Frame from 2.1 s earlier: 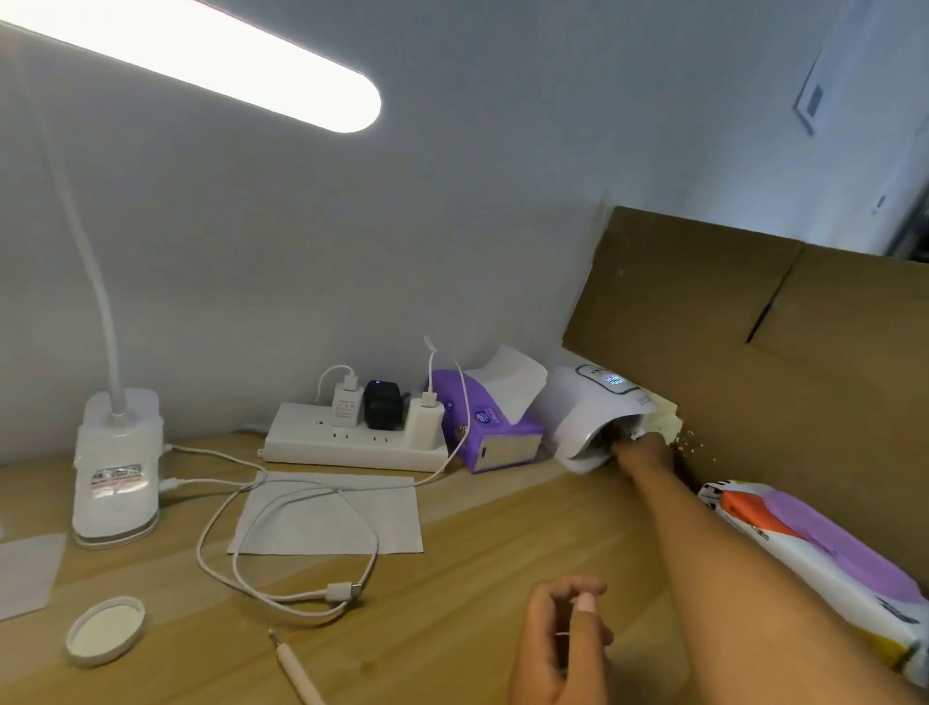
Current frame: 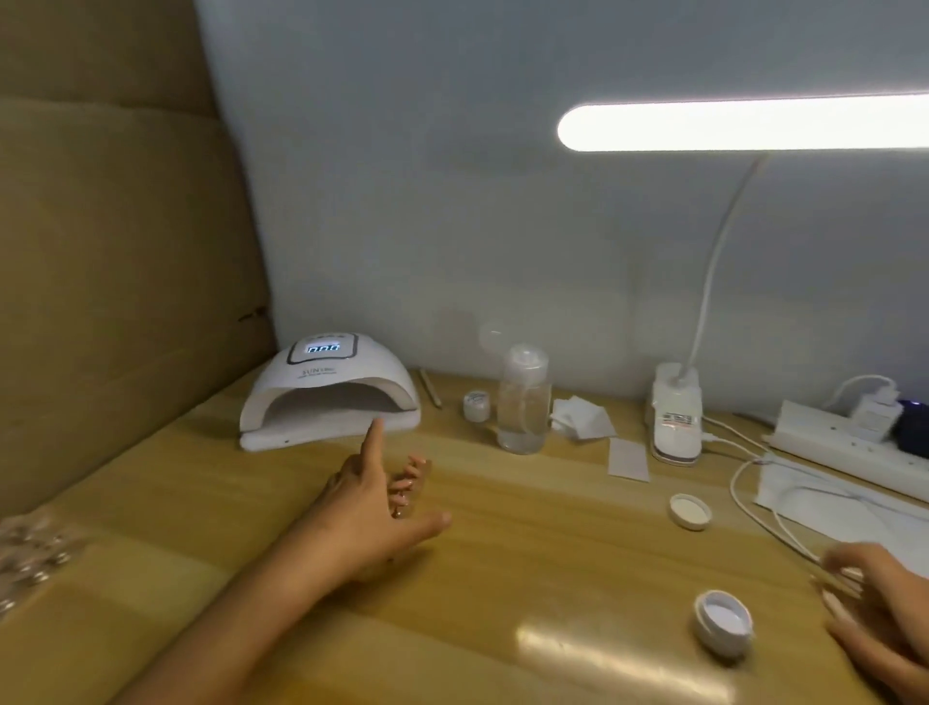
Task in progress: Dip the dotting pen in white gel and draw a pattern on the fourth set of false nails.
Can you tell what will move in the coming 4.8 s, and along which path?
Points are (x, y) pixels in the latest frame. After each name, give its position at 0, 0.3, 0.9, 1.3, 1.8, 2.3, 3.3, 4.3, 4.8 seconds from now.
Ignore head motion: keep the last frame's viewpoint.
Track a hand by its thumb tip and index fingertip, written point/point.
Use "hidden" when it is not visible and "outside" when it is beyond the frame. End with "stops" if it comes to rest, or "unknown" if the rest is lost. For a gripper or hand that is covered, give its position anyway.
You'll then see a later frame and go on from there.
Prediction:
cream dotting pen: (849, 622) outside (895, 538) (856, 554) (806, 581) (846, 563) (911, 647) (898, 647) (896, 647)
wooden holder strip with pink false nails: (402, 491) (529, 590) outside outside outside outside stops
pink false nail on a metal stand: hidden (475, 601) outside outside outside outside (773, 670) stops
pink false nail on a metal stand: hidden (503, 584) outside outside outside outside stops
pink false nail on a metal stand: hidden (525, 573) outside outside outside outside stops
left hand: (447, 512)/(376, 405) (515, 621)/(527, 476) outside outside outside outside (765, 693)/(778, 696) (770, 695)/(769, 697) (764, 692)/(768, 699)
right hand: (843, 655)/(834, 593) (902, 597)/(874, 569) (837, 552)/(789, 538) (783, 563)/(764, 561) (743, 592)/(734, 596) (792, 572)/(779, 570) (782, 611)/(860, 652) (795, 617)/(849, 655) (796, 618)/(844, 650)

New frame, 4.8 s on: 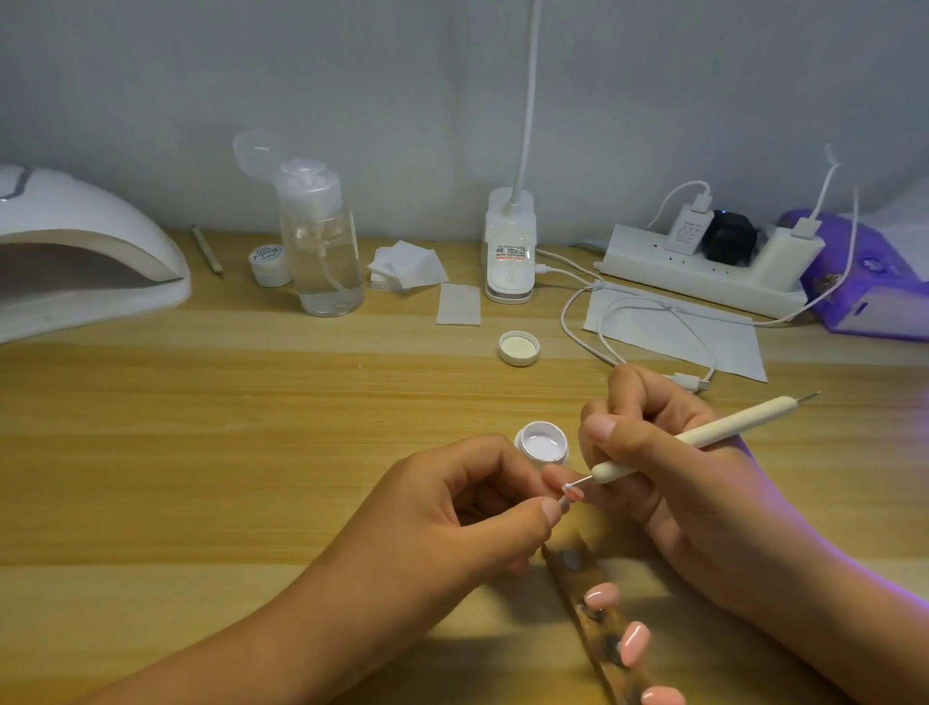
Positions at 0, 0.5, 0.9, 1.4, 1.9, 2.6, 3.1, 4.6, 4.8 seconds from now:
cream dotting pen: (694, 439) (700, 434) (675, 391) (635, 396) (729, 409) (704, 432) (701, 433) (629, 382) (642, 381)
pink false nail on a metal stand: (573, 494) (573, 500) (582, 507) (585, 513) (573, 497) stops
left hand: (565, 516)/(567, 524) (568, 523)/(569, 528) (578, 533)/(577, 528) (583, 533)/(584, 532) (575, 522)/(591, 511) (566, 513)/(568, 511) (567, 513)/(570, 514) (575, 525)/(578, 515) (576, 522)/(578, 514)
right hand: (600, 432)/(643, 453) (587, 417)/(646, 446) (576, 393)/(556, 407) (552, 407)/(552, 441) (622, 396)/(662, 395) (604, 412)/(664, 452) (594, 422)/(659, 453) (549, 413)/(548, 424) (563, 408)/(551, 417)

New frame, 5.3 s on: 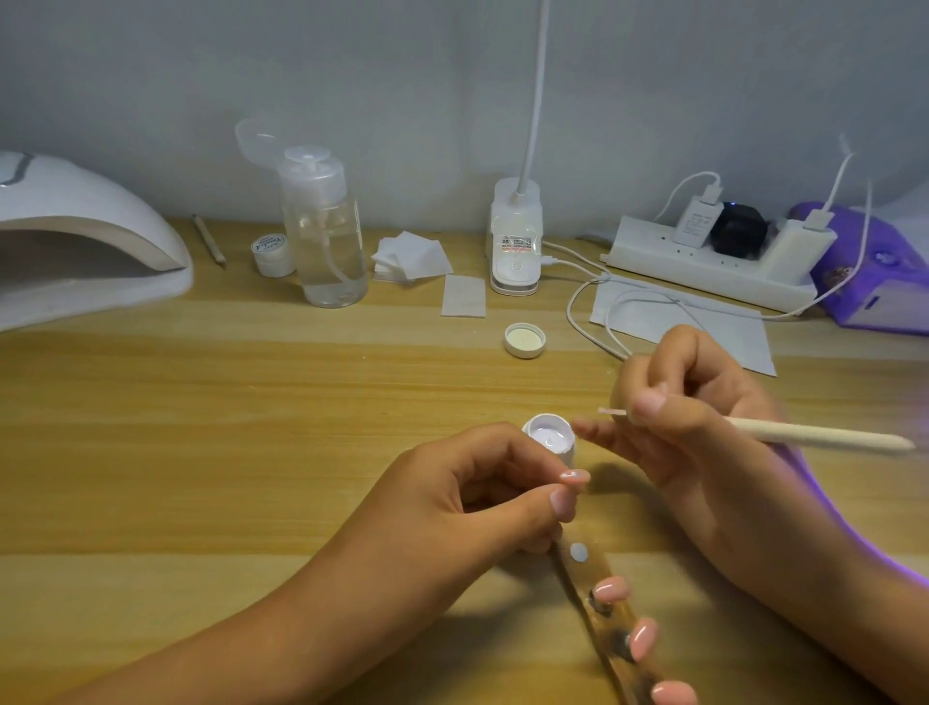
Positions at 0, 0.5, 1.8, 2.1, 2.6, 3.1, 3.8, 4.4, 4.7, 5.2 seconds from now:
cream dotting pen: (762, 429) (735, 429) (753, 424) (738, 438) (730, 436) (731, 436) (754, 402) (687, 342) (652, 342) (626, 363)
wooden holder strip with pink false nails: (623, 647) (623, 647) (623, 647) (623, 647) (623, 647) (623, 647) (623, 647) (623, 647) (636, 640) (627, 619)
pink false nail on a metal stand: (575, 478) (574, 482) (574, 480) (573, 478) (576, 484) (575, 482) (593, 538) (598, 532) (598, 532) (595, 515)
pink false nail on a metal stand: (610, 590) (610, 590) (610, 590) (610, 590) (610, 590) (610, 590) (610, 590) (610, 590) (625, 582) (624, 578)
pink false nail on a metal stand: (642, 638) (642, 638) (642, 638) (642, 638) (642, 638) (642, 638) (642, 638) (642, 638) (642, 638) (645, 609)
left hand: (580, 511)/(586, 499) (577, 510)/(584, 507) (578, 507)/(587, 499) (576, 507)/(585, 499) (577, 511)/(579, 515) (575, 513)/(582, 511) (610, 559)/(601, 553) (594, 582)/(597, 580) (625, 603)/(625, 593) (621, 574)/(612, 571)
right hand: (635, 406)/(666, 417) (613, 416)/(665, 451) (637, 391)/(663, 432) (612, 418)/(655, 433) (606, 430)/(657, 446) (606, 431)/(656, 447) (638, 360)/(675, 392) (602, 371)/(581, 365) (569, 394)/(567, 395) (554, 413)/(553, 416)

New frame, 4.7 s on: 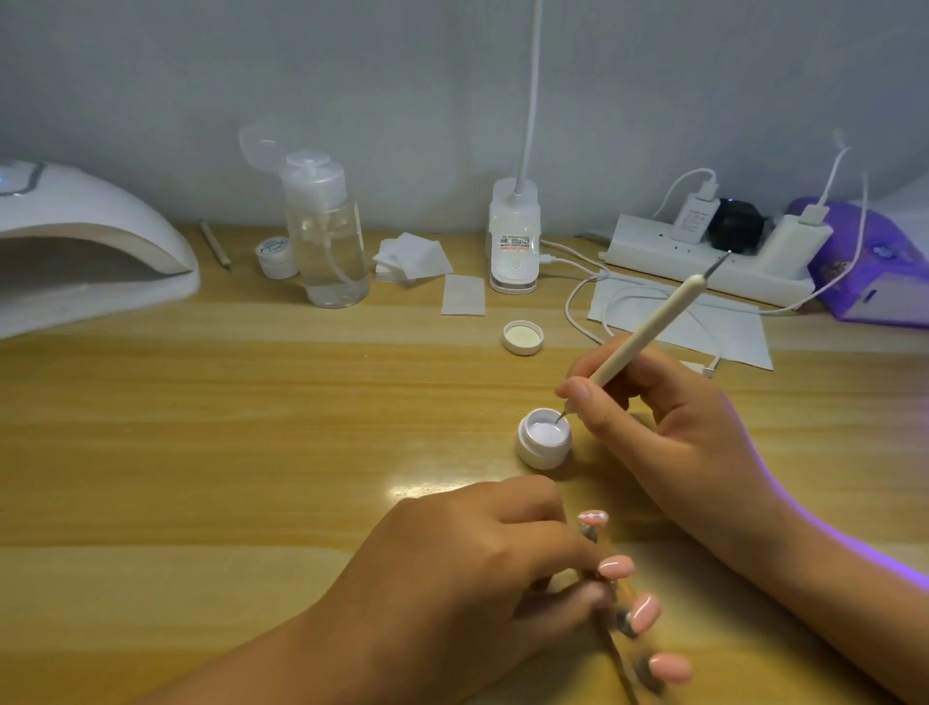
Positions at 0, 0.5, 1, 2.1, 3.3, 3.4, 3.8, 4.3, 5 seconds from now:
cream dotting pen: (643, 336) (617, 357) (608, 369) (710, 418) (700, 421) (706, 417) (659, 337) (608, 364) (715, 414)
wooden holder strip with pink false nails: (626, 622) (618, 603) stops
pink false nail on a metal stand: (615, 567) (615, 564) (523, 413) (566, 457) stops
pink false nail on a metal stand: (643, 613) (636, 593) stops
left hand: (617, 588)/(617, 579) (613, 560)/(606, 558) (547, 452)/(541, 436) (564, 488)/(576, 478) (562, 490)/(574, 484) (563, 489)/(577, 485) (560, 488)/(573, 480) (561, 487)/(574, 475) (565, 482)/(574, 470)
right hand: (563, 387)/(561, 389) (549, 406)/(548, 409) (546, 419)/(545, 424) (592, 401)/(649, 426) (598, 411)/(636, 429) (607, 398)/(638, 420) (590, 368)/(575, 367) (556, 407)/(545, 408) (616, 395)/(658, 420)

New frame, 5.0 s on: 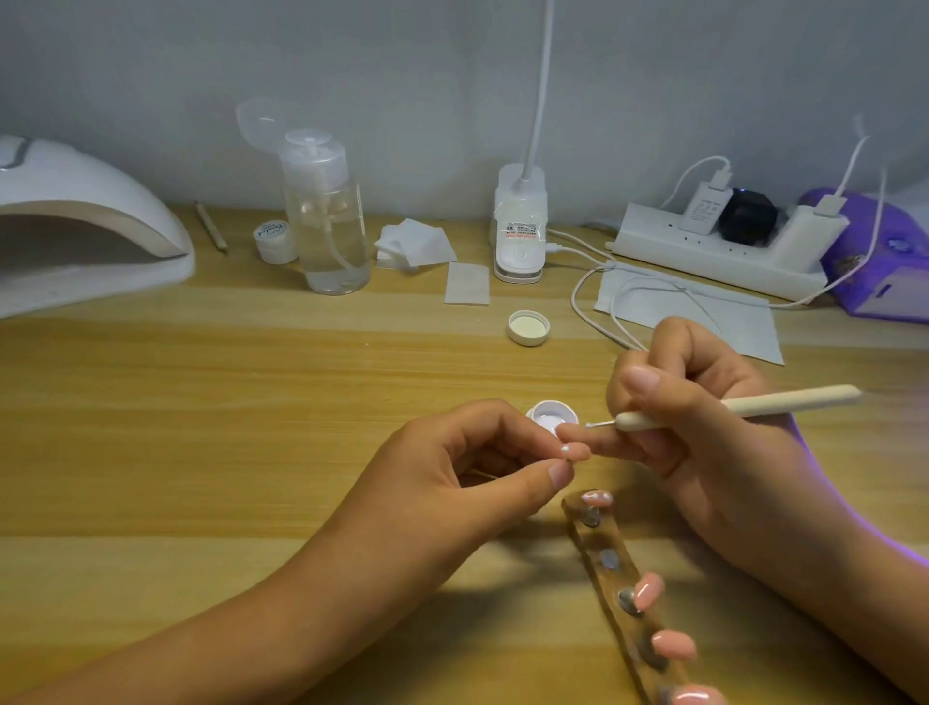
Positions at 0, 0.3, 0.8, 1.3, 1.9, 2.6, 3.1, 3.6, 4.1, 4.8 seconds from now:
cream dotting pen: (737, 408) (732, 412) (727, 416) (725, 416) (695, 375) (654, 363) (709, 363) (724, 403) stops
right hand: (631, 388)/(675, 414) (623, 397)/(671, 420) (619, 405)/(674, 426) (620, 404)/(666, 424) (607, 364)/(590, 352) (575, 383)/(573, 407) (611, 369)/(643, 372) (625, 374)/(677, 414) (610, 386)/(668, 415) (617, 383)/(668, 414)

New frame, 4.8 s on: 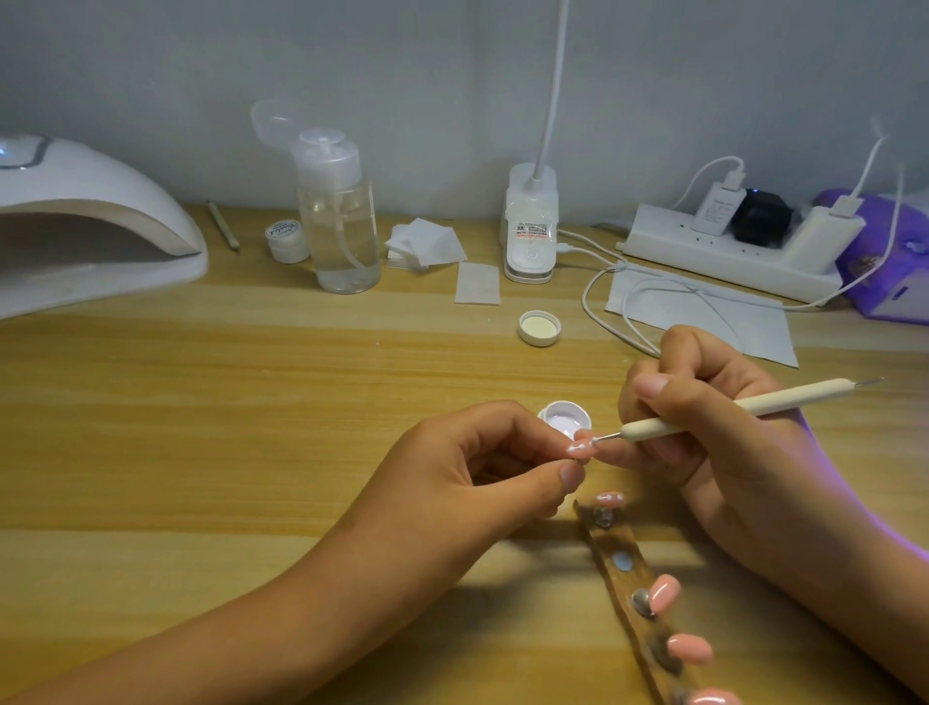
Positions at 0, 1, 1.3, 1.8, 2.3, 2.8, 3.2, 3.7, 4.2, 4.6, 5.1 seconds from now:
cream dotting pen: (737, 408) (763, 375) (761, 375) (764, 372) (765, 379) (704, 329) (658, 359) (725, 339) (716, 374) (707, 379) (705, 379)
wooden holder strip with pink false nails: (643, 603) (643, 603) (643, 603) (657, 613) (641, 559) stops
pink false nail on a metal stand: (610, 501) (610, 501) (610, 501) (610, 501) (596, 466) stops
pink false nail on a metal stand: (581, 449) (616, 534) (654, 563) (654, 559) (631, 505) stops
pink false nail on a metal stand: (663, 593) (663, 593) (663, 593) (675, 603) (652, 542) (597, 482) (520, 383) (558, 407) (582, 446) stops
left hand: (587, 484)/(594, 470) (637, 549)/(634, 538) (672, 569)/(662, 565) (656, 599)/(673, 601) (660, 565)/(673, 565) (605, 526)/(636, 519) (534, 418)/(542, 401) (564, 446)/(585, 419) (594, 484)/(587, 466) (595, 483)/(585, 469) (588, 479)/(583, 468)
right hand: (632, 384)/(684, 416) (673, 328)/(715, 373) (673, 325)/(709, 373) (678, 318)/(705, 369) (671, 312)/(682, 349) (626, 365)/(621, 354) (587, 401)/(581, 394) (646, 361)/(652, 361) (651, 394)/(662, 411) stops

